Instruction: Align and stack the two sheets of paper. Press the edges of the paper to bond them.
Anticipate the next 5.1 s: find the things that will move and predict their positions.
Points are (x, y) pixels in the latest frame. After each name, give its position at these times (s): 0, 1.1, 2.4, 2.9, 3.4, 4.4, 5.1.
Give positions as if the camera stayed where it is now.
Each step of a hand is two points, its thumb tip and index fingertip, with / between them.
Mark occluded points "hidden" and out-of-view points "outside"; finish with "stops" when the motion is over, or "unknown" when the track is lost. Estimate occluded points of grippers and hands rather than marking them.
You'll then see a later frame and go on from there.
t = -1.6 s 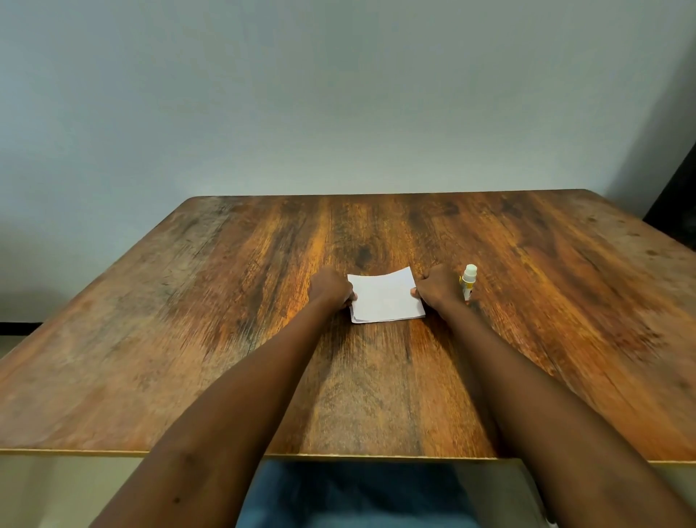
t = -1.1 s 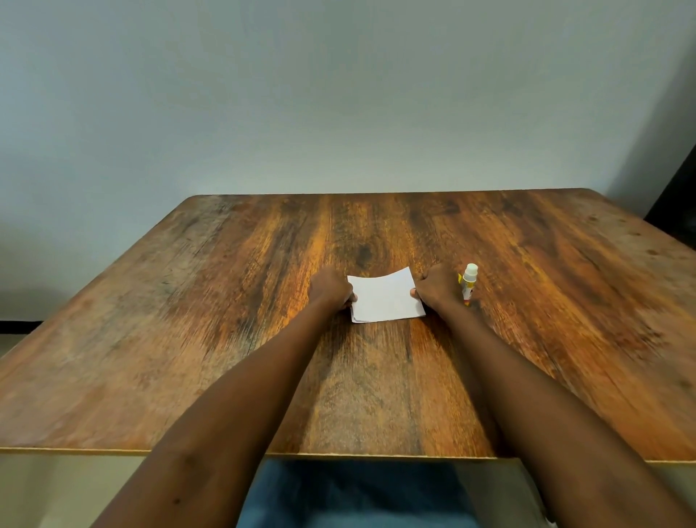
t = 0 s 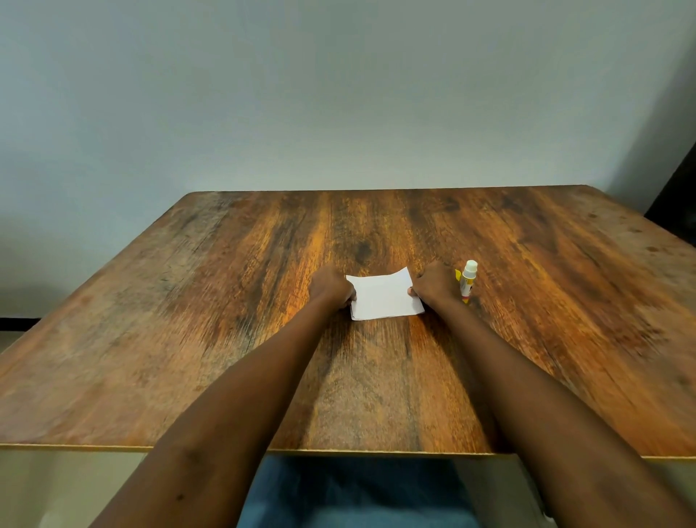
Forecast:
stacked white paper sheets: (384, 296) (383, 298) (377, 300) (370, 299) (368, 303) (354, 305) (352, 300)
left hand: (353, 294)/(347, 291) (348, 287)/(343, 291) (346, 271)/(347, 276) (335, 269)/(338, 276) (348, 271)/(344, 271) (345, 272)/(342, 277) (353, 266)/(354, 258)
right hand: (410, 283)/(421, 280) (405, 277)/(413, 283) (353, 271)/(352, 270) (350, 269)/(351, 269) (353, 269)/(353, 272) (360, 275)/(362, 278) (367, 268)/(368, 269)

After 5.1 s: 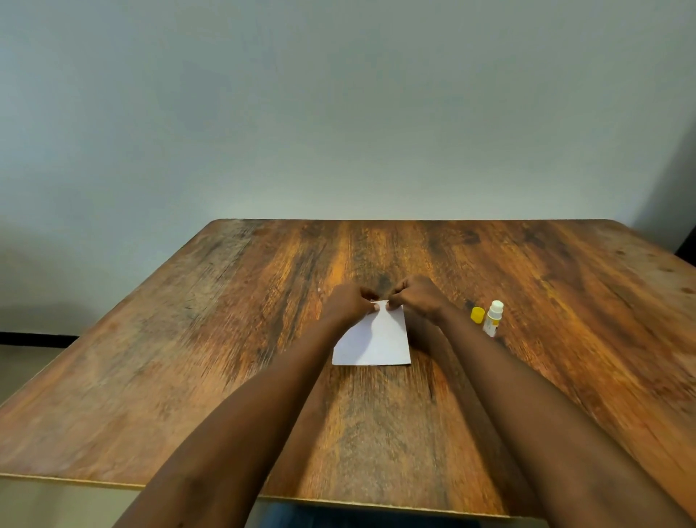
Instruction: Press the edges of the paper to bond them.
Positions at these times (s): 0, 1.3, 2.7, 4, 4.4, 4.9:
stacked white paper sheets: (373, 336) (365, 330) (362, 335) (355, 318) (352, 316) (357, 324)
left hand: (375, 302)/(375, 293) (356, 288)/(361, 291) (376, 286)/(377, 295) (351, 270)/(348, 269) (341, 272)/(341, 273) (346, 286)/(349, 258)
right hand: (389, 304)/(390, 305) (388, 307)/(387, 310) (382, 299)/(383, 302) (378, 304)/(376, 304) (381, 306)/(378, 304) (386, 298)/(381, 294)

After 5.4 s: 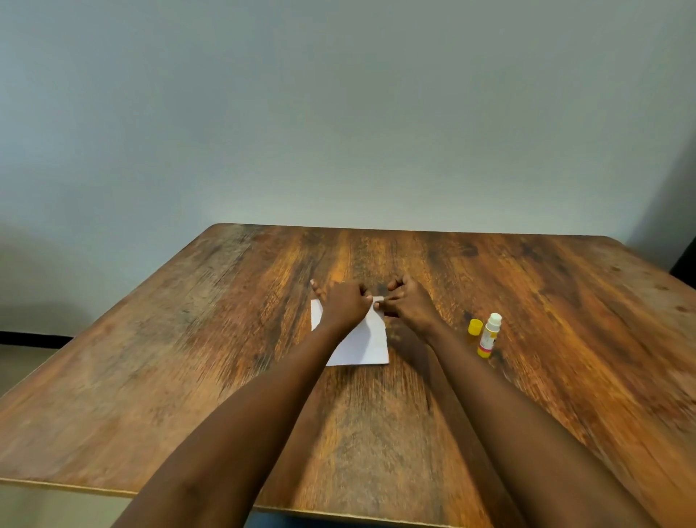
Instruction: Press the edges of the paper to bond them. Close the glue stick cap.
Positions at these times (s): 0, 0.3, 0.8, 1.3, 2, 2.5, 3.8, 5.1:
stacked white paper sheets: (355, 336) (354, 332) (358, 335) (354, 325) (346, 321) (352, 320) (348, 331) (348, 331)
glue stick: (489, 335) (489, 335) (489, 335) (489, 335) (489, 335) (489, 335) (492, 334) (393, 266)
left hand: (366, 288)/(365, 298) (357, 286)/(358, 291) (366, 289)/(363, 288) (346, 279)/(344, 278) (328, 278)/(330, 282) (330, 306)/(325, 309) (500, 336)/(497, 332) (398, 254)/(397, 266)
right hand: (375, 303)/(387, 290) (371, 312)/(386, 296) (377, 314)/(387, 302) (381, 309)/(396, 296) (372, 308)/(382, 295) (378, 308)/(389, 299) (533, 339)/(534, 346) (386, 286)/(387, 289)

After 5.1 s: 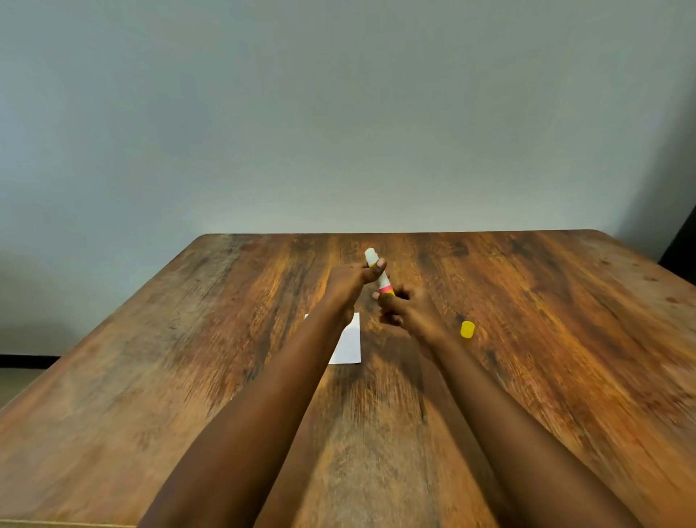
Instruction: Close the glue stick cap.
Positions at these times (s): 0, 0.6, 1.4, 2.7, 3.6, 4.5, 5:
glue stick: (380, 273) (366, 271) (351, 279) stops
left hand: (385, 261)/(385, 273) (371, 256)/(367, 265) (352, 262)/(352, 274) (351, 265)/(352, 276) (352, 262)/(351, 272) stops
right hand: (374, 294)/(375, 297) (359, 294)/(359, 294) (353, 299)/(348, 305) (351, 303)/(351, 308) (349, 299)/(346, 304) (345, 301)/(363, 300) (350, 299)/(360, 300)

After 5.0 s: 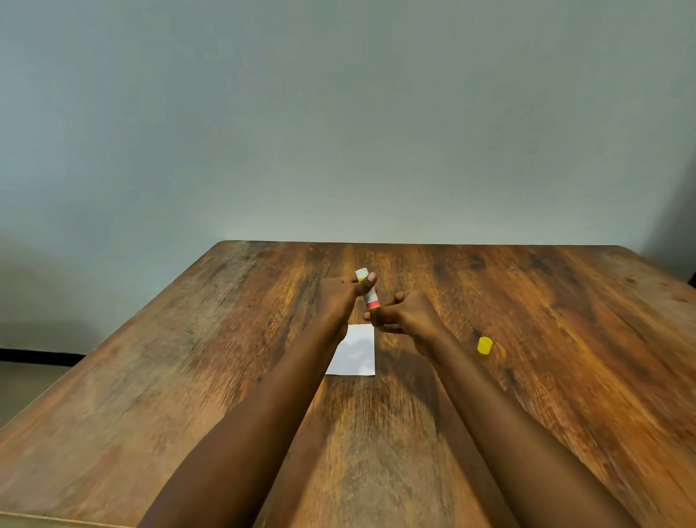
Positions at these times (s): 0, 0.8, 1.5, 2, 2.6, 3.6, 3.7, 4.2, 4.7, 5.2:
glue stick: (369, 291) (371, 289) (372, 292) (371, 297) (394, 297) (388, 313) stops
yellow glue stick cap: (484, 345) (484, 345) (484, 345) (484, 345) (484, 345) hidden hidden (412, 285) (396, 289) (393, 293)
left hand: (374, 274)/(368, 284) (378, 271)/(369, 279) (378, 273)/(368, 283) (381, 279)/(370, 300) (395, 296)/(397, 295) (385, 308)/(388, 302) (385, 305)/(390, 299) (385, 308)/(395, 312) (380, 305)/(389, 309) (381, 303)/(393, 316)
right hand: (366, 311)/(376, 312) (358, 306)/(372, 308) (361, 313)/(377, 309) (367, 317)/(372, 322) (392, 320)/(388, 325) (470, 332)/(469, 331) (471, 335)/(468, 339) (412, 284)/(403, 273) (393, 294)/(395, 288) (394, 299)/(393, 293)

